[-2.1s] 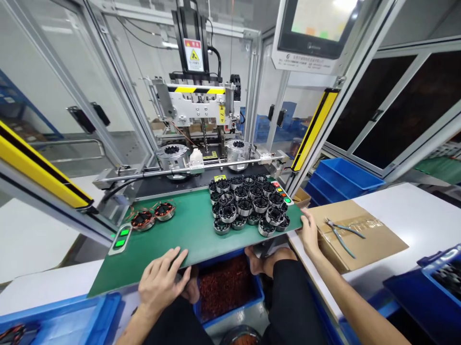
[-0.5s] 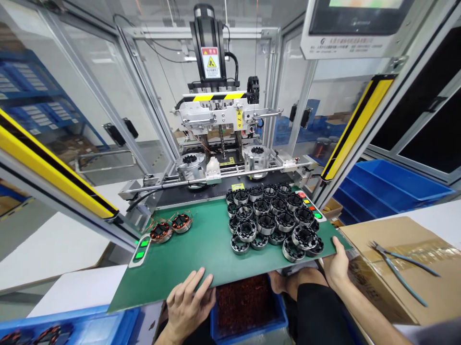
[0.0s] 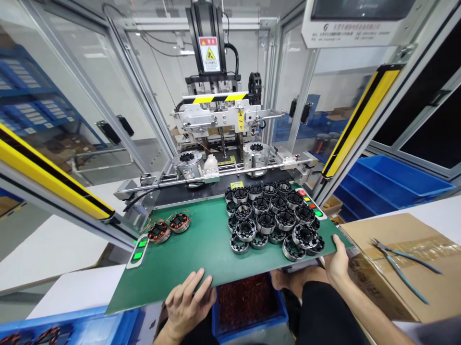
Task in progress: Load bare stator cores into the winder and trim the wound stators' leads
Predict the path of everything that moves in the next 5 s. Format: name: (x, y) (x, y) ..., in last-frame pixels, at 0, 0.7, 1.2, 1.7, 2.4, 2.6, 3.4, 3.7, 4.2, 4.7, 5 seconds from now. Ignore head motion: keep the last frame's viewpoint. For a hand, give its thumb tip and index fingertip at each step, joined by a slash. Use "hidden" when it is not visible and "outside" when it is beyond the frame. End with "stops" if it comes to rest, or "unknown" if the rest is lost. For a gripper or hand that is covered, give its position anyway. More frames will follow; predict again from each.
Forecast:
left hand: (191, 280)/(191, 276) (191, 280)/(192, 277) (191, 280)/(192, 276) (190, 280)/(191, 276) (184, 285)/(171, 277) (186, 285)/(174, 277) (190, 277)/(190, 276) stops
right hand: (311, 232)/(307, 229) (312, 234)/(311, 240) (312, 234)/(306, 230) (312, 234)/(307, 230) (311, 229)/(306, 245) (308, 227)/(303, 238) unknown

